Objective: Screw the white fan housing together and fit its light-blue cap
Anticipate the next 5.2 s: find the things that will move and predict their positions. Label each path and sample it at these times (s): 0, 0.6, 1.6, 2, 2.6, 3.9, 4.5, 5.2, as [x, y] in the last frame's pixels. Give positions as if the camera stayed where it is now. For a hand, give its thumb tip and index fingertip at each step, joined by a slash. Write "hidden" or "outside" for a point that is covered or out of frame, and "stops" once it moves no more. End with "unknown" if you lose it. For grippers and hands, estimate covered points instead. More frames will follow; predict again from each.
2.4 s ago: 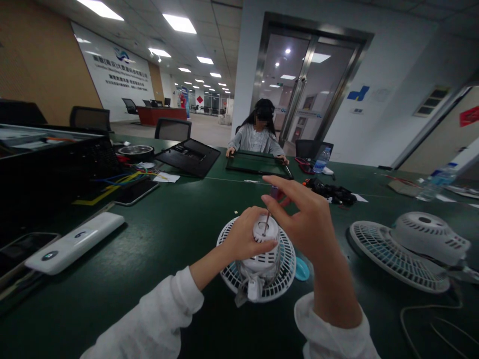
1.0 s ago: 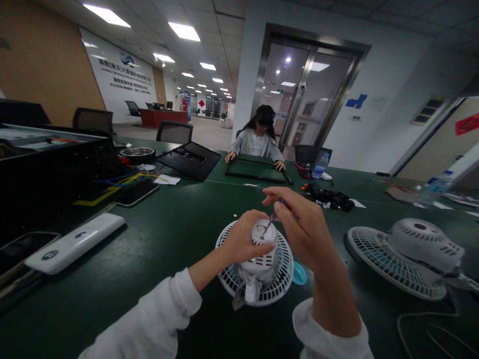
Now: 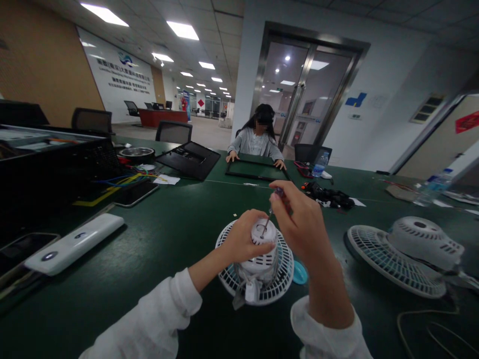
white fan housing with grille: [256, 260] [256, 260] [257, 260] [256, 260] [257, 260] [256, 261] [256, 260] [236, 270]
purple-handled screwdriver: [272, 205] [272, 204] [275, 204] [276, 204] [271, 208] [279, 202] [316, 199] [298, 249]
left hand: [273, 244]/[270, 218] [274, 244]/[270, 219] [274, 245]/[269, 217] [273, 245]/[269, 218] [274, 244]/[270, 218] [273, 245]/[269, 220] [272, 244]/[269, 219] [253, 254]/[247, 211]
right hand: [273, 195]/[267, 188] [271, 206]/[265, 184] [270, 200]/[267, 184] [270, 199]/[268, 188] [271, 200]/[263, 181] [277, 192]/[276, 184] [320, 201]/[326, 206] [291, 272]/[291, 273]

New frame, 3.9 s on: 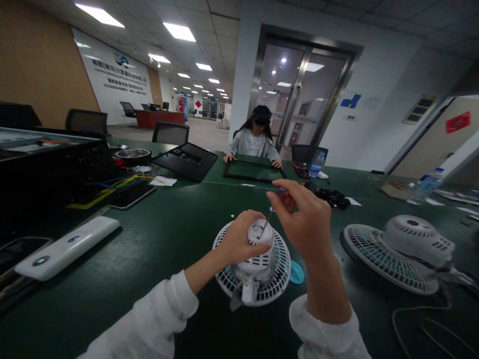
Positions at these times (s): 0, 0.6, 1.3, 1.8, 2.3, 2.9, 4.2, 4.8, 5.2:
white fan housing with grille: [253, 261] [253, 261] [232, 271] [227, 272] [223, 274] [221, 269] stops
purple-handled screwdriver: [275, 202] [311, 198] [294, 249] [295, 264] stops
light-blue round cap: [296, 272] [296, 272] [296, 272] [252, 233] [241, 235] [240, 236] [241, 239] stops
left hand: [269, 245]/[266, 220] [269, 244]/[266, 219] [249, 254]/[243, 212] [248, 258]/[237, 218] [249, 258]/[233, 213] [248, 258]/[235, 215] [247, 258]/[237, 220] stops
right hand: [272, 192]/[271, 185] [316, 201]/[321, 205] [288, 271]/[288, 273] [254, 236]/[251, 231] [241, 235]/[236, 234] [239, 238]/[237, 237] [247, 237]/[240, 235] [236, 231]/[234, 227] [236, 224]/[234, 223]

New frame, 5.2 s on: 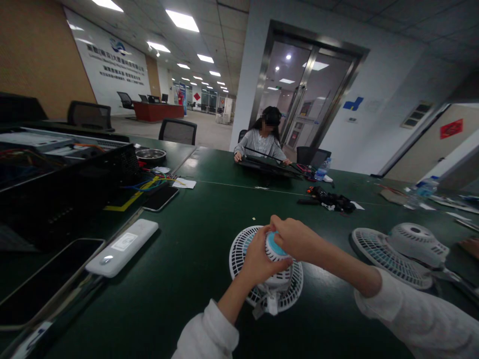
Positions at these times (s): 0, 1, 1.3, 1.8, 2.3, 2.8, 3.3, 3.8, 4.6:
right hand: [277, 232]/[272, 230] [283, 248]/[277, 240] [283, 247]/[277, 241] [272, 237]/[270, 231] [276, 231]/[272, 226] [287, 247]/[273, 237] [275, 241]/[274, 235] [274, 230]/[272, 230] [280, 246]/[273, 237]

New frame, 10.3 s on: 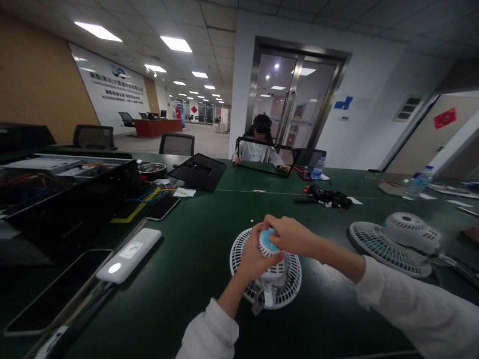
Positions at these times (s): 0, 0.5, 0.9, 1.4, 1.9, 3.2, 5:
white fan housing with grille: [267, 266] [268, 266] [267, 266] [268, 265] [268, 266] [374, 232] [359, 214]
left hand: [283, 255]/[269, 227] [282, 255]/[266, 224] [284, 256]/[265, 224] [275, 248]/[262, 223] [242, 243]/[240, 249] [376, 238]/[382, 228] [359, 216]/[367, 209]
right hand: [272, 234]/[267, 229] [275, 246]/[268, 238] [279, 238]/[269, 238] [278, 241]/[268, 237] [268, 246]/[266, 227] [392, 257]/[384, 255] unknown

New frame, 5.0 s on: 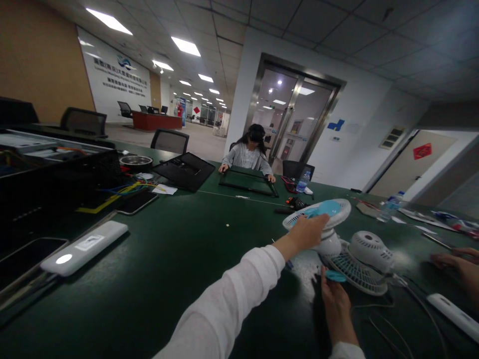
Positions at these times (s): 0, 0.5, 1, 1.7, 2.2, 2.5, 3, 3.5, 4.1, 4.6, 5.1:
white fan housing with grille: [322, 227] [284, 211] [252, 232] [190, 271] [194, 269] stops
purple-handled screwdriver: [278, 256] [278, 256] [278, 256] [278, 256] [278, 256] [278, 256] [278, 256] [278, 256] [276, 252] [219, 199] [182, 214]
light-blue round cap: hidden [330, 269] [307, 287] stops
left hand: [320, 229]/[328, 223] [269, 207]/[259, 197] unknown

